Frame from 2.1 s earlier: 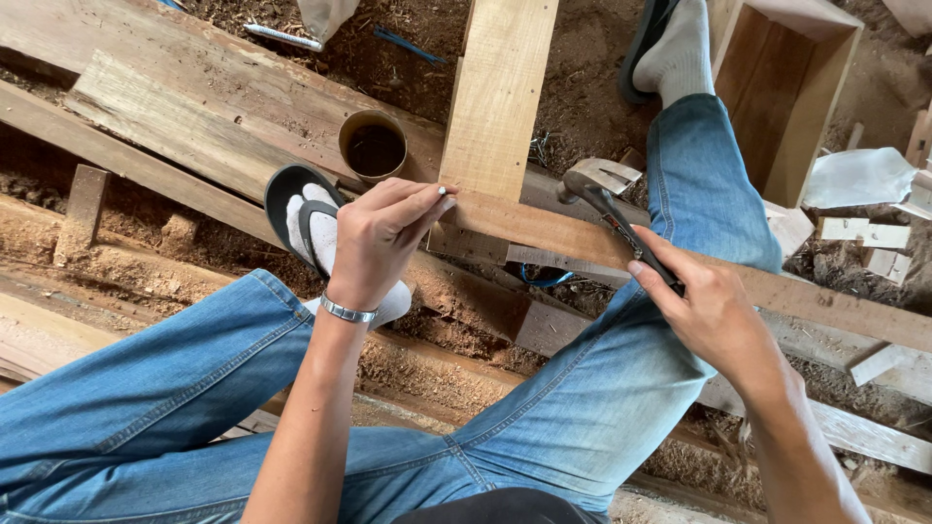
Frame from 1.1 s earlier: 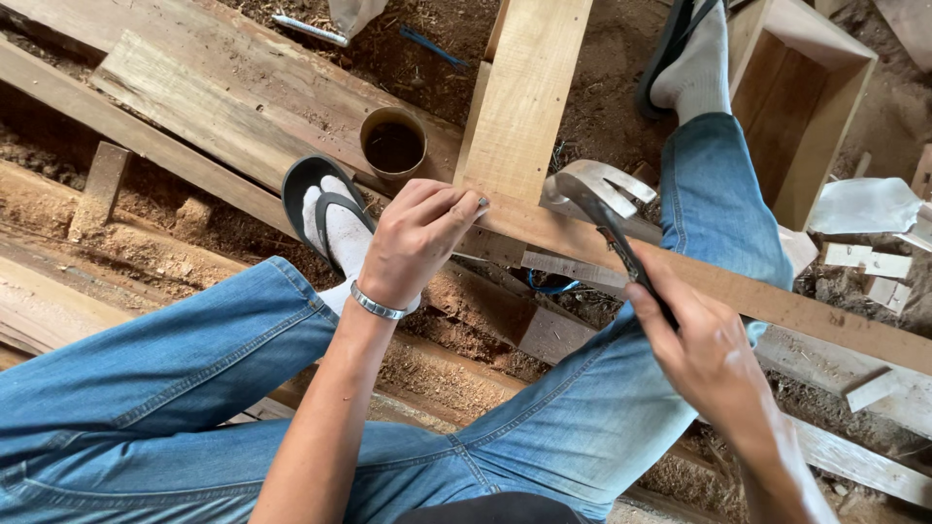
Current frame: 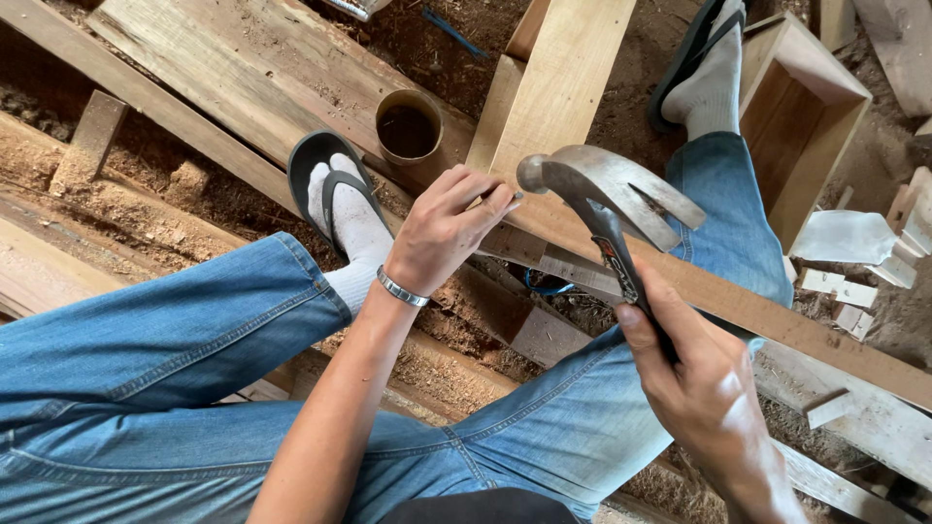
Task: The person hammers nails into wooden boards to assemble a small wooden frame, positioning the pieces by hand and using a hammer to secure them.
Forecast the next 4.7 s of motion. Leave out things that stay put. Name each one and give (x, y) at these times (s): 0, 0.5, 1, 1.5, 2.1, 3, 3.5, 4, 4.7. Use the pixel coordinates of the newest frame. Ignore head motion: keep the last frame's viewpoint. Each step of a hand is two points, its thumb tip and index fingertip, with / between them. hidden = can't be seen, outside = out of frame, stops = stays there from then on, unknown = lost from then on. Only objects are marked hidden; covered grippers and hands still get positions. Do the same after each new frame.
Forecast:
claw hammer: (633, 288) (668, 288) (678, 296) (662, 310) (716, 381) (823, 409) (822, 415) (783, 447) (757, 401)
long narrow wooden strip: (721, 300) (712, 300) (728, 311) (742, 329) (694, 327) (838, 338) (836, 339) (778, 371) (750, 311)
pale wooden drawer frame: (556, 87) (556, 87) (556, 87) (556, 87) (523, 143) (574, 104) (571, 62) (605, 43) (605, 43)
rusty tin can: (409, 130) (409, 130) (409, 130) (409, 130) (409, 130) (409, 130) (395, 148) (385, 160) (486, 23)
left hand: (509, 208)/(510, 189) (512, 210)/(512, 192) (514, 213)/(515, 194) (524, 229)/(534, 204) (484, 179)/(481, 179) (558, 91)/(559, 98) outside/(574, 14) (363, 160)/(362, 159) (471, 21)/(457, 19)
right hand: (625, 318)/(637, 259) (635, 289)/(650, 304) (628, 309)/(671, 268) (645, 314)/(657, 304) (675, 353)/(707, 350) (779, 385)/(784, 391) (772, 392)/(795, 387) (738, 429)/(771, 419) (723, 378)/(752, 383)

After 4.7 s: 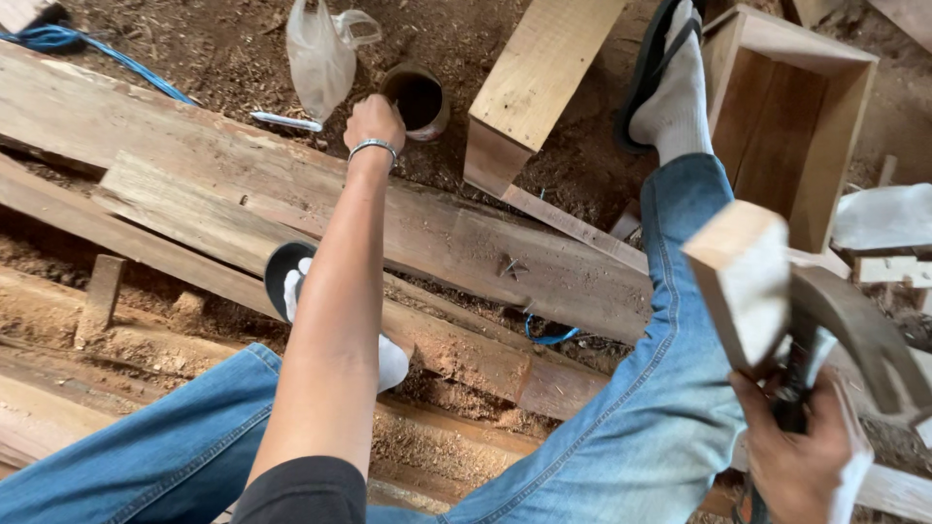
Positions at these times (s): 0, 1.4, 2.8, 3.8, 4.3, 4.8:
claw hammer: (789, 400) outside hidden outside outside (526, 423)
long narrow wooden strip: (746, 298) outside (446, 270) (444, 283) (439, 272) (419, 226)
left hand: (395, 106)/(385, 108) (515, 409)/(505, 376) (293, 190)/(286, 193) (306, 191)/(296, 197) (301, 138)/(299, 137) (309, 165)/(308, 164)
right hand: (742, 381)/(778, 379) outside (865, 411)/(788, 447) outside outside (522, 419)/(504, 435)

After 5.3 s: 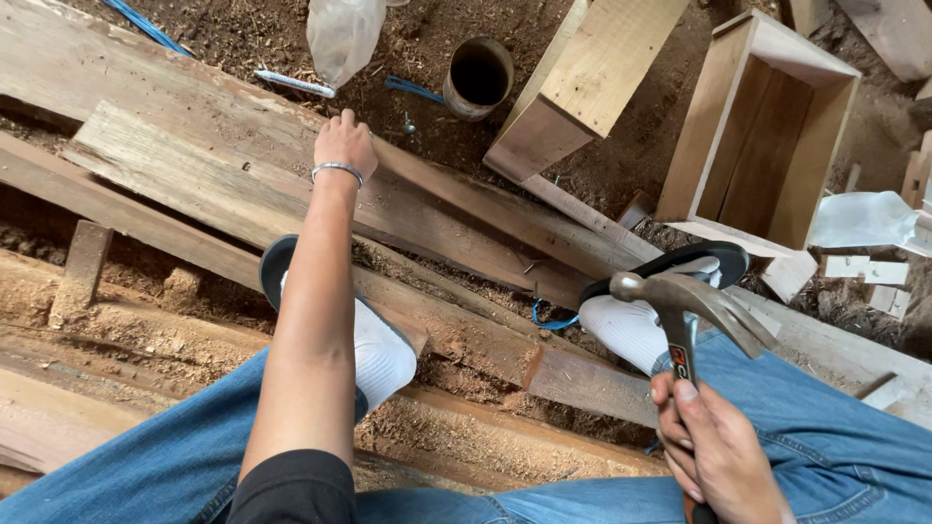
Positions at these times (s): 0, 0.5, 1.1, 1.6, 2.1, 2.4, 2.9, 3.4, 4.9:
claw hammer: (684, 381) (596, 375) (499, 350) (506, 358) (469, 303) (427, 257) (436, 263) (431, 261) (384, 237)
long narrow wooden strip: (495, 208) (475, 229) stops
left hand: (362, 138)/(356, 138) (303, 156)/(300, 150) (325, 176)/(328, 171) (323, 177)/(326, 171) (342, 189)/(344, 182) (333, 183)/(336, 177) (325, 182)/(331, 172) (326, 182)/(333, 177) (332, 193)/(330, 196)
right hand: (683, 384)/(650, 400) (580, 365)/(561, 375) (470, 325)/(466, 329) (482, 338)/(477, 333) (444, 290)/(446, 301) (409, 246)/(418, 269) (421, 249)/(429, 271) (417, 251)/(424, 273) (374, 230)/(383, 236)

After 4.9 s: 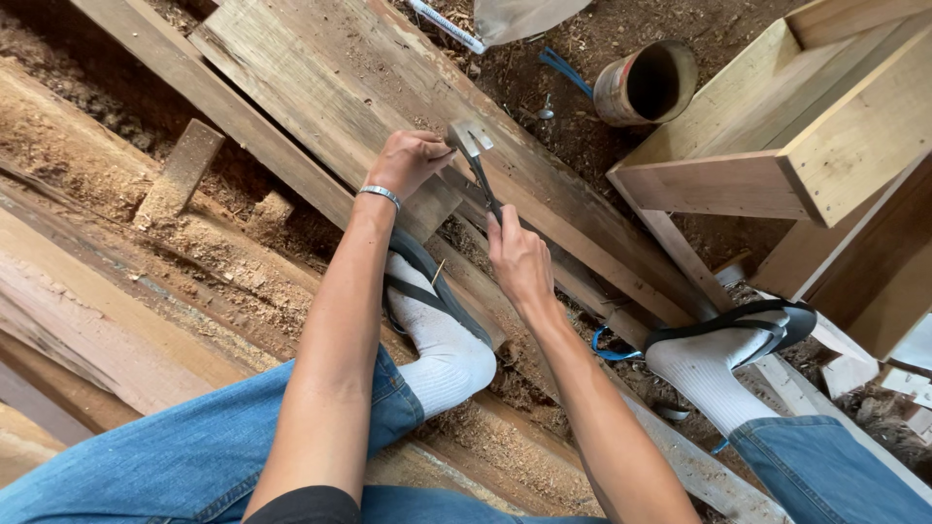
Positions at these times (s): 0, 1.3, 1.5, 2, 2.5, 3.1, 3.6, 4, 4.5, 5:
claw hammer: (499, 226) (513, 216) (505, 215) (500, 210) (498, 215) (528, 252) (502, 216) (500, 205) (515, 213) (572, 329)
long narrow wooden strip: (571, 240) (565, 220) (565, 220) (566, 220) (562, 220) (563, 221) (567, 222) (569, 225) (573, 232) (572, 233)
left hand: (451, 155)/(448, 157) (457, 178)/(444, 117) (456, 180)/(442, 115) (456, 181)/(442, 115) (455, 181)/(442, 112) (447, 140)/(453, 122) (455, 137)/(463, 120) (457, 136)/(458, 125) (458, 135)/(462, 120) (463, 124)/(456, 106)
right hand: (495, 215)/(497, 224) (506, 215)/(503, 229) (499, 205)/(500, 220) (492, 197)/(492, 214) (492, 205)/(496, 215) (520, 244)/(515, 265) (494, 207)/(495, 223) (495, 199)/(494, 210) (504, 201)/(499, 224) (559, 300)/(555, 316)

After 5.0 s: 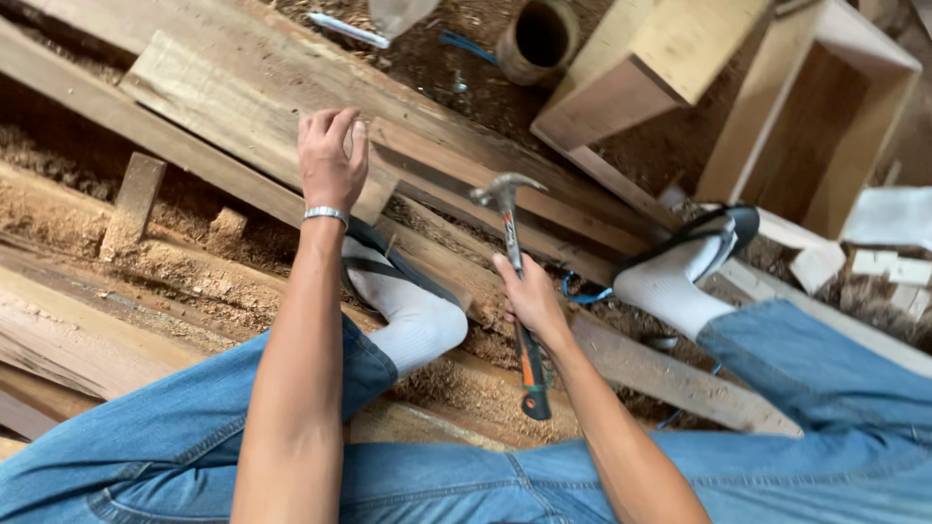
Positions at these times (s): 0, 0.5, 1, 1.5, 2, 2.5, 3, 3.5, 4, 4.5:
claw hammer: (517, 284) (501, 295) (492, 300) (492, 307) (488, 306) (569, 327) (592, 318) (738, 328) (908, 188) (620, 94)
left hand: (364, 127)/(356, 114) (521, 256)/(508, 269) (517, 271)/(502, 281) (518, 283)/(504, 291) (515, 283)/(504, 290) (586, 338)/(572, 291) (594, 360)/(574, 314) (568, 254)/(570, 267) (517, 270)/(518, 260) (447, 178)/(442, 179)
right hand: (496, 260)/(501, 277) (700, 355)/(668, 332) (791, 374)/(767, 343) (792, 362)/(788, 330) (740, 321)/(759, 288) (589, 277)/(587, 263) (594, 283)/(579, 296) (713, 284)/(691, 290) (842, 230)/outside (552, 103)/(577, 106)

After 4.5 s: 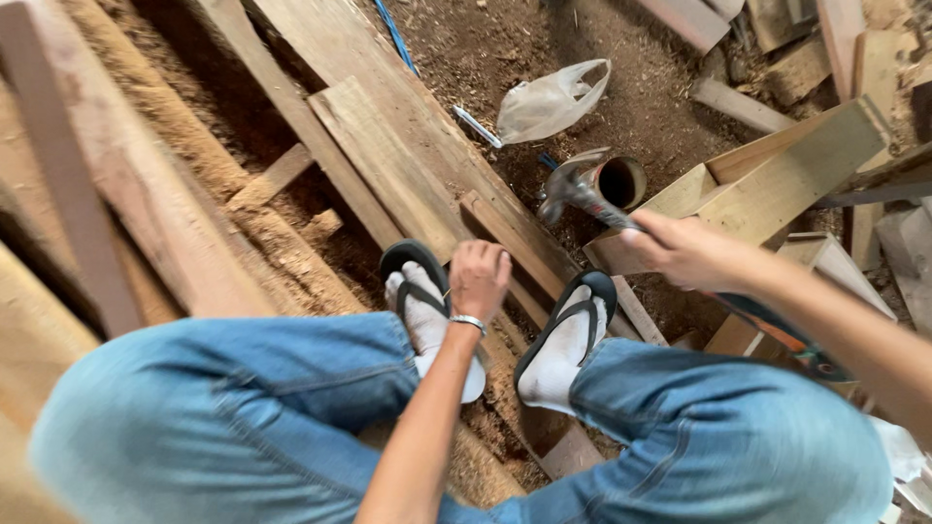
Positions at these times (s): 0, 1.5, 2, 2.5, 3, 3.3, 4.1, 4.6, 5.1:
claw hammer: (673, 255) (572, 242) (573, 225) (564, 197) (585, 225) (582, 228) (574, 215) (569, 212) (574, 191)
long narrow wooden strip: (532, 262) (536, 245) (538, 219) (529, 221) (536, 221) stops
left hand: (506, 253)/(500, 251) (495, 192)/(488, 174) (505, 175)/(492, 155) (497, 182)/(480, 157) (496, 187)/(502, 172) (492, 179)/(493, 183) stops
right hand: (624, 238)/(638, 249) (566, 239)/(567, 234) (564, 228)/(563, 222) (557, 201)/(558, 204) (581, 228)/(579, 238) (579, 232)/(578, 242) (570, 217)/(572, 232) (566, 215)/(566, 228) (571, 196)/(570, 212)

